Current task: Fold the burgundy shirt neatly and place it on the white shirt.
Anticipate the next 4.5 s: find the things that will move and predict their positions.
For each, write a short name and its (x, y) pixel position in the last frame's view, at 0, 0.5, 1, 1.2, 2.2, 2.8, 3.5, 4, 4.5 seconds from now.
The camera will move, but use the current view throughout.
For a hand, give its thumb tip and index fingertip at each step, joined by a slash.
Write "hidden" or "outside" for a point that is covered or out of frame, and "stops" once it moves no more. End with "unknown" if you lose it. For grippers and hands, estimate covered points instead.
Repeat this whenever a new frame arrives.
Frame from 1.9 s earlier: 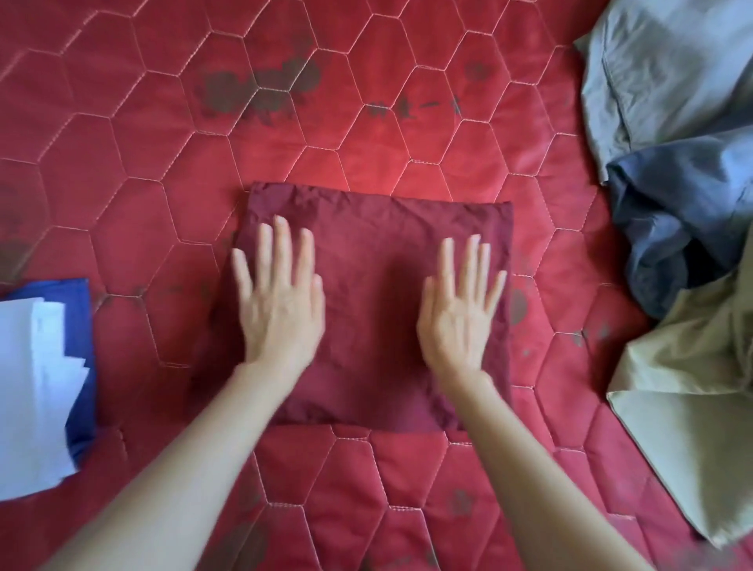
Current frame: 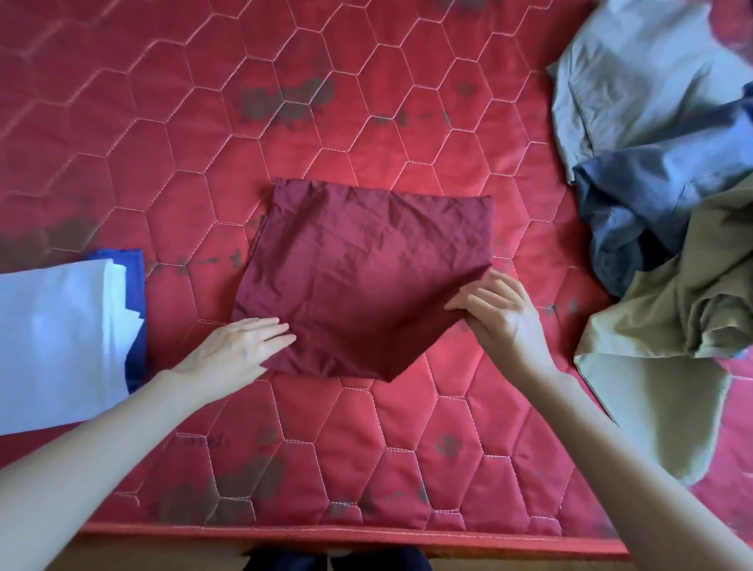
burgundy shirt: hidden (305, 271) (297, 270) (297, 268) (306, 286) (304, 288) (341, 273) stops

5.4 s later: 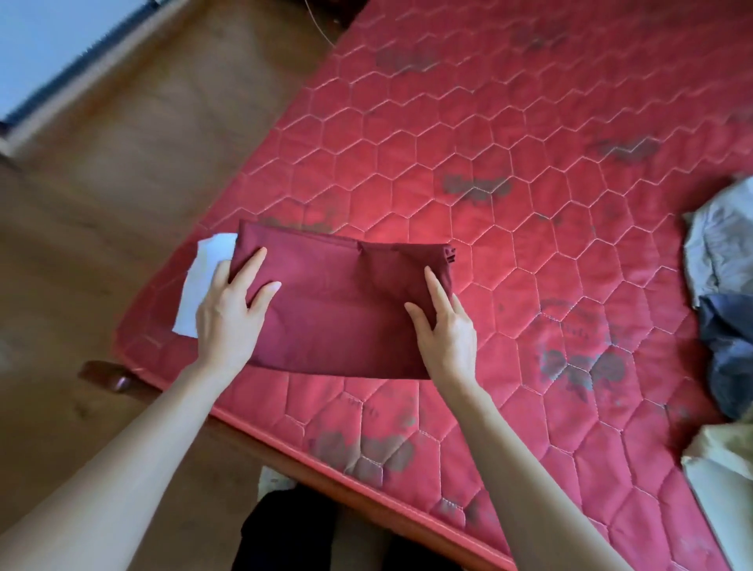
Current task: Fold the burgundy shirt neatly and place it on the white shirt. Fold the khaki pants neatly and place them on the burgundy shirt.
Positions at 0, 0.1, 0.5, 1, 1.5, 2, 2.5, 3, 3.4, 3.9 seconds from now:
burgundy shirt: (341, 303) (306, 280) (266, 297) (271, 295) (273, 296) (273, 296) (273, 296) (273, 296) hidden hidden
khaki pants: (724, 483) (724, 483) (724, 483) (724, 483) (724, 483) (724, 483) (724, 483) (724, 483) (724, 483) outside
left hand: (276, 285)/(261, 252) (239, 261)/(225, 228) (215, 279)/(205, 254) (218, 274)/(211, 249) (255, 290)/(260, 263) (223, 280)/(216, 253) (308, 250)/(321, 217) outside outside outside
right hand: (408, 302)/(427, 264) (373, 279)/(393, 241) (314, 298)/(332, 271) (317, 299)/(340, 275) (272, 286)/(280, 262) (315, 287)/(335, 266) (442, 333)/(450, 319) outside outside outside

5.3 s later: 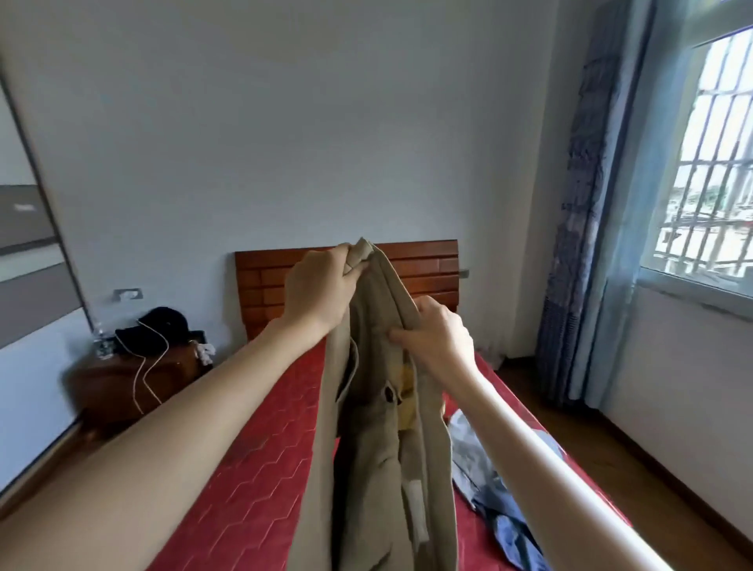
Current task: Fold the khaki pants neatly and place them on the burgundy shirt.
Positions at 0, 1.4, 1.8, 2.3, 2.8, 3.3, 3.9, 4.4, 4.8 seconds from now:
khaki pants: (374, 459) (324, 382) (347, 382) (380, 400) (352, 401) (316, 406) (314, 414) (370, 409) (379, 403)
left hand: (368, 257)/(351, 273) (249, 177)/(233, 199) (255, 238)/(244, 233) (300, 278)/(287, 292) (279, 262)/(289, 264) (235, 225)/(237, 230) (228, 274)/(229, 289) (261, 293)/(267, 283) (295, 248)/(305, 240)
right hand: (388, 327)/(402, 315) (349, 271)/(346, 265) (358, 236)/(366, 234) (380, 278)/(392, 265) (378, 273)/(363, 272) (357, 293)/(340, 281) (323, 247)/(338, 250) (362, 240)/(382, 246) (390, 228)/(400, 230)

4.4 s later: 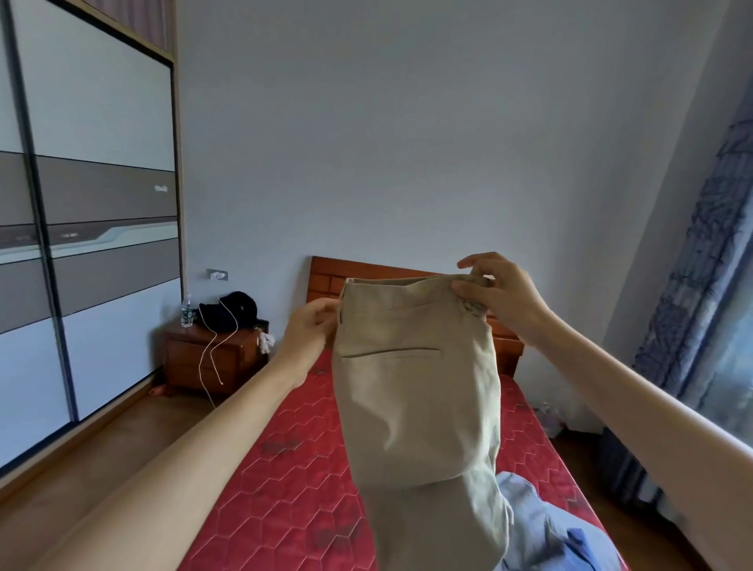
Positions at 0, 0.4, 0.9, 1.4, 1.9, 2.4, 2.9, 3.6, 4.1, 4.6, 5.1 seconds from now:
khaki pants: (424, 459) (439, 455) (450, 449) (413, 462) (426, 469) (485, 506) (404, 565) outside outside outside outside
left hand: (344, 315)/(351, 307) (388, 281)/(398, 275) (400, 294)/(385, 265) (405, 299)/(387, 258) (368, 275)/(374, 279) (409, 294)/(407, 281) (380, 438)/(376, 433) (364, 498)/(362, 495) (361, 503)/(357, 504) (359, 503)/(349, 489) (364, 557)/(357, 538)
right hand: (453, 284)/(472, 294) (483, 276)/(493, 281) (487, 284)/(498, 280) (486, 320)/(491, 317) (470, 283)/(473, 271) (533, 298)/(533, 284) (441, 446)/(441, 442) (401, 503)/(402, 497) (401, 504)/(403, 498) (404, 496)/(414, 492) (393, 548)/(400, 530)

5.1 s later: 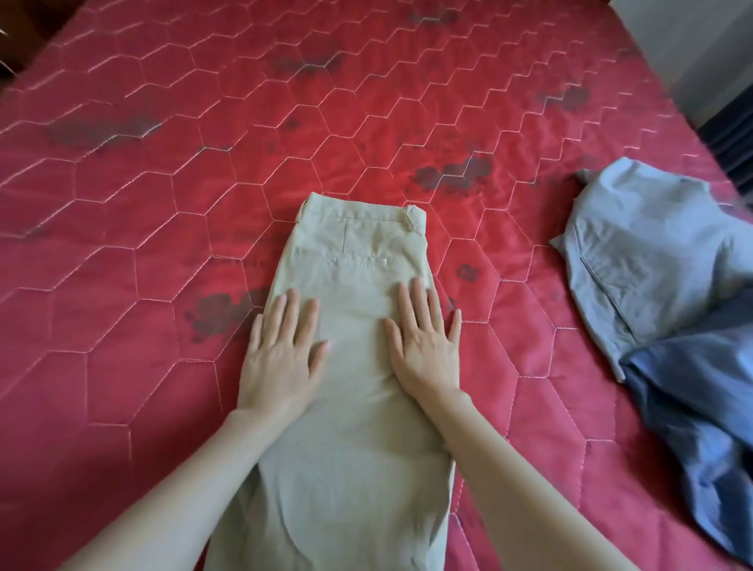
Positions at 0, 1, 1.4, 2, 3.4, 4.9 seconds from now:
khaki pants: (351, 412) (359, 419) (349, 431) (352, 425) (351, 415) (356, 427)
left hand: (324, 344)/(308, 306) (413, 294)/(407, 252) (415, 296)/(419, 257) (415, 295)/(418, 257) (409, 293)/(414, 259) (360, 338)/(358, 301)
right hand: (392, 320)/(405, 283) (456, 397)/(468, 420) (458, 428)/(461, 442) (465, 428)/(453, 386) (410, 361)/(427, 325) (450, 335)/(449, 340)

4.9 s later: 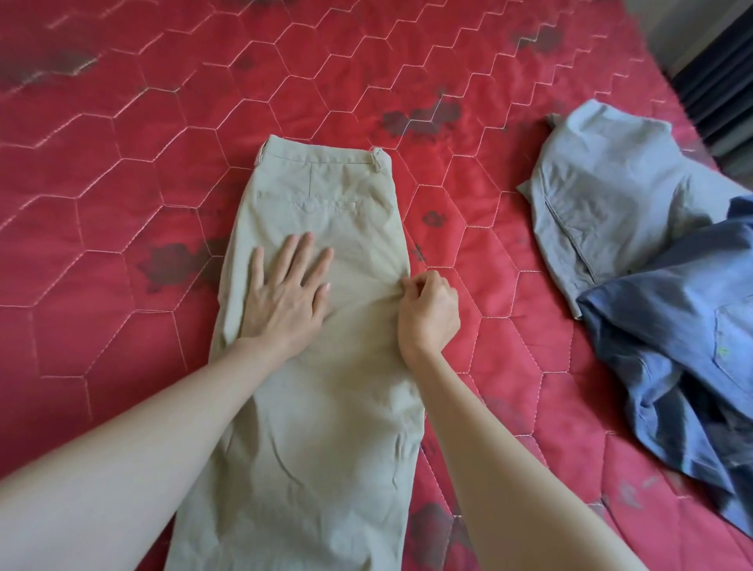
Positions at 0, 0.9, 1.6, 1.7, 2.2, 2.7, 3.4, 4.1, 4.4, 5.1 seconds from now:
khaki pants: (324, 371) (294, 408) (312, 457) (316, 462) (305, 448) (296, 434) (291, 438) (297, 440) (298, 449) (306, 419)
left hand: (324, 283)/(323, 248) (210, 412)/(207, 377) (197, 441)/(192, 445) (193, 452)/(187, 456) (220, 397)/(207, 387) (205, 407)/(204, 429) (203, 498)/(180, 546) outside outside (221, 359)/(221, 360)
right hand: (417, 280)/(416, 285) (351, 369)/(362, 332) (426, 436)/(416, 452) (433, 435)/(422, 448) (398, 404)/(404, 368) (235, 306)/(232, 267) (242, 303)/(234, 266) (243, 300)/(234, 266) (240, 300)/(231, 265) (250, 295)/(237, 264)

